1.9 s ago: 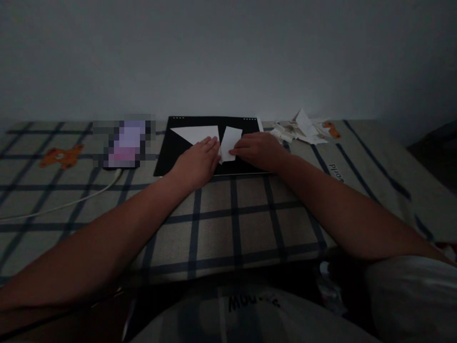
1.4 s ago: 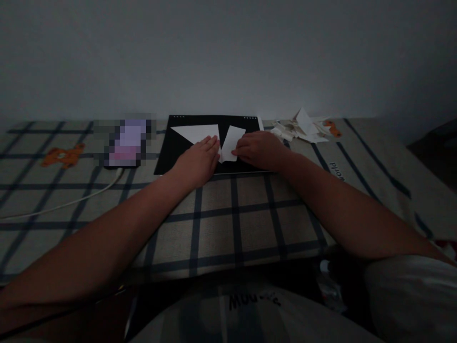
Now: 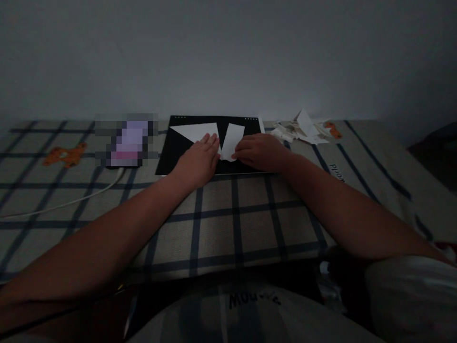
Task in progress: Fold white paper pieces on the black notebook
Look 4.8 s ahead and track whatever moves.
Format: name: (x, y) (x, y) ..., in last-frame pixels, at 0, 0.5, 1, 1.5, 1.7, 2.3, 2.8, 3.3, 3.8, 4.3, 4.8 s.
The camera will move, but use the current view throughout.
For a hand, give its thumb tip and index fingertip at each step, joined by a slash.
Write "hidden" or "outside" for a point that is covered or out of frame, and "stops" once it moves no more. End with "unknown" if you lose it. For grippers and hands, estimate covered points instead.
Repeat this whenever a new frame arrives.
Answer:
white paper strip: (232, 141) (233, 140) (236, 142) (238, 143) (238, 146) (240, 131) (240, 140) (232, 139) (227, 143) (224, 146) (225, 147)
white paper sheet with diagonal fold: (200, 133) (205, 133) (205, 133) (204, 132) (204, 132) (208, 130) stops
left hand: (218, 154)/(219, 139) (217, 154)/(218, 140) (218, 154)/(218, 141) (217, 154)/(219, 141) (217, 154)/(218, 140) (220, 156)/(224, 145) (219, 148)/(226, 129) (223, 154)/(220, 154) (217, 143)/(214, 140) (217, 145)/(213, 131) (218, 146)/(215, 132)
right hand: (236, 157)/(235, 159) (235, 155)/(233, 158) (236, 158)/(234, 159) (236, 160)/(235, 163) (235, 161)/(236, 164) (244, 135)/(240, 137) (248, 114)/(250, 119) (237, 126)/(239, 130) (234, 132)/(234, 137) (228, 139)/(231, 143) (228, 137)/(231, 143)

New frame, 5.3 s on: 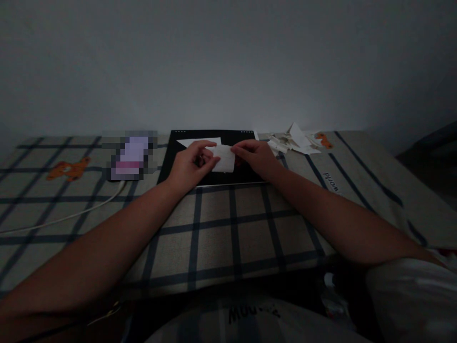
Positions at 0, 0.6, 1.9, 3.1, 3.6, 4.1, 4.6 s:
white paper strip: (224, 159) (225, 164) (227, 160) (223, 151) (224, 148) (223, 149) (216, 156)
left hand: (217, 160)/(215, 145) (219, 162)/(219, 149) (221, 160)/(212, 166) (216, 153)/(210, 161) (213, 151)/(211, 161) (217, 155)/(212, 148) (222, 161)/(209, 161)
right hand: (226, 148)/(228, 155) (225, 153)/(228, 160) (227, 152)/(232, 154) (225, 151)/(231, 154) (229, 148)/(232, 148) (224, 153)/(229, 152) (219, 167)/(219, 169)

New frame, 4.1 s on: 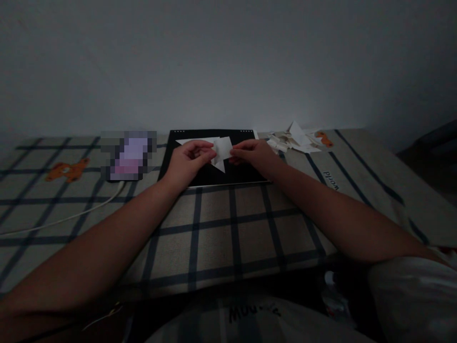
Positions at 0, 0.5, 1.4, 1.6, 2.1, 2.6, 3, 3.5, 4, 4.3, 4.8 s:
white paper strip: (222, 149) (216, 156) (223, 153) (222, 153) (221, 157) (224, 153) (223, 155) (224, 158) (225, 157) (225, 161) (225, 163)
left hand: (216, 154)/(211, 148) (221, 160)/(208, 161) (220, 155)/(214, 158) (221, 154)/(212, 159) (217, 152)/(214, 159) (223, 158)/(218, 161) (223, 156)/(218, 155) (221, 151)/(219, 159) (225, 156)/(219, 161) (226, 159)/(220, 164) (224, 160)/(220, 162)
right hand: (224, 152)/(229, 151) (218, 166)/(219, 169) (222, 159)/(227, 161) (222, 159)/(227, 161) (221, 162)/(226, 163) (224, 155)/(230, 156) (223, 157)/(228, 156) (229, 156)/(225, 154) (224, 156)/(222, 154) (224, 158)/(224, 159) (221, 161)/(223, 163)

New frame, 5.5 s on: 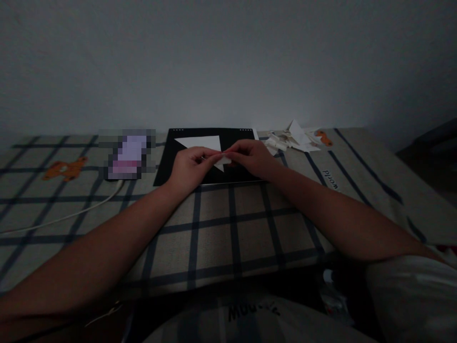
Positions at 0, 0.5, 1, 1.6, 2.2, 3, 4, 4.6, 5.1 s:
white paper strip: (224, 159) (224, 152) (226, 149) (275, 147) hidden hidden hidden hidden hidden
white paper sheet with diagonal fold: (206, 143) (206, 143) (206, 143) (206, 143) (218, 149) (221, 152) (226, 160) (210, 157) (223, 153)
left hand: (221, 155)/(220, 157) (218, 153)/(218, 152) (220, 156)/(221, 151) (221, 164)/(221, 155) (227, 174)/(225, 168) (226, 182)/(229, 165) (219, 164)/(219, 165) (196, 133)/(193, 143) (222, 163)/(216, 145)
right hand: (222, 155)/(223, 158) (224, 152)/(224, 153) (230, 149)/(232, 151) (275, 150)/(281, 149) (231, 158)/(225, 153) (232, 159)/(226, 157) (231, 152)/(228, 159) (227, 144)/(229, 154) (224, 145)/(234, 152)

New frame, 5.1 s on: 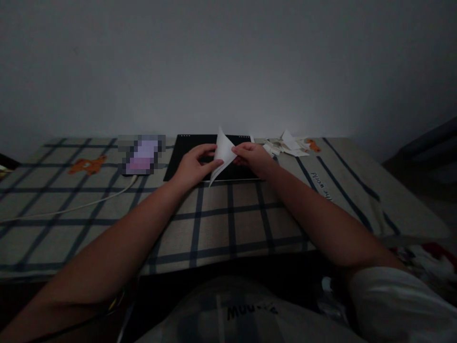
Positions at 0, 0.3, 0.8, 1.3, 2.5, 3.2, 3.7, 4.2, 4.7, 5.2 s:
white paper sheet with diagonal fold: (224, 154) (224, 151) (227, 151) (226, 157) (227, 161) (223, 164) (222, 164) (213, 155) (217, 162) (217, 163)
left hand: (222, 163)/(218, 148) (224, 160)/(221, 149) (213, 148)/(210, 144) (225, 168)/(225, 151) (228, 164)/(224, 160) (227, 165)/(224, 155) (226, 165)/(224, 155) (202, 146)/(202, 146) (201, 159)/(193, 136) (217, 170)/(221, 164)
right hand: (225, 148)/(234, 154) (229, 145)/(238, 152) (233, 144)/(242, 150) (225, 153)/(230, 155) (223, 156)/(227, 160) (219, 155)/(228, 159) (222, 155)/(224, 156) (231, 153)/(237, 155) (239, 172)/(239, 171) (225, 179)/(217, 170)

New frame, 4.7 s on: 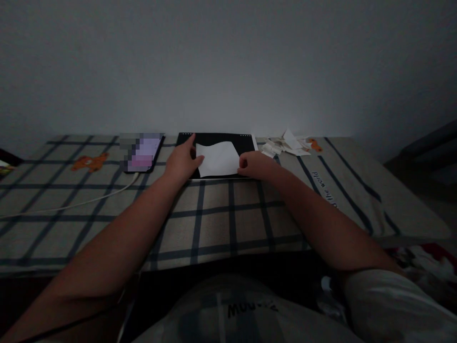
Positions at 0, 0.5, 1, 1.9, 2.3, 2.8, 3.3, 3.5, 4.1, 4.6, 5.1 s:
left hand: (202, 157)/(194, 135) (218, 168)/(222, 162) (221, 187)/(228, 166) (216, 178)/(223, 172) (216, 162)/(215, 170) (213, 155)/(218, 148) (225, 175)/(223, 157) (225, 174)/(223, 158) (223, 170)/(220, 158) (221, 174)/(223, 161) (220, 172)/(222, 158)
right hand: (240, 171)/(240, 170) (226, 177)/(218, 168) (228, 181)/(219, 170) (230, 168)/(230, 172) (235, 161)/(224, 154) (234, 156)/(225, 148) (233, 156)/(225, 151) (238, 155)/(232, 153) (233, 166)/(226, 163) (229, 169)/(223, 168) (230, 168)/(218, 160)

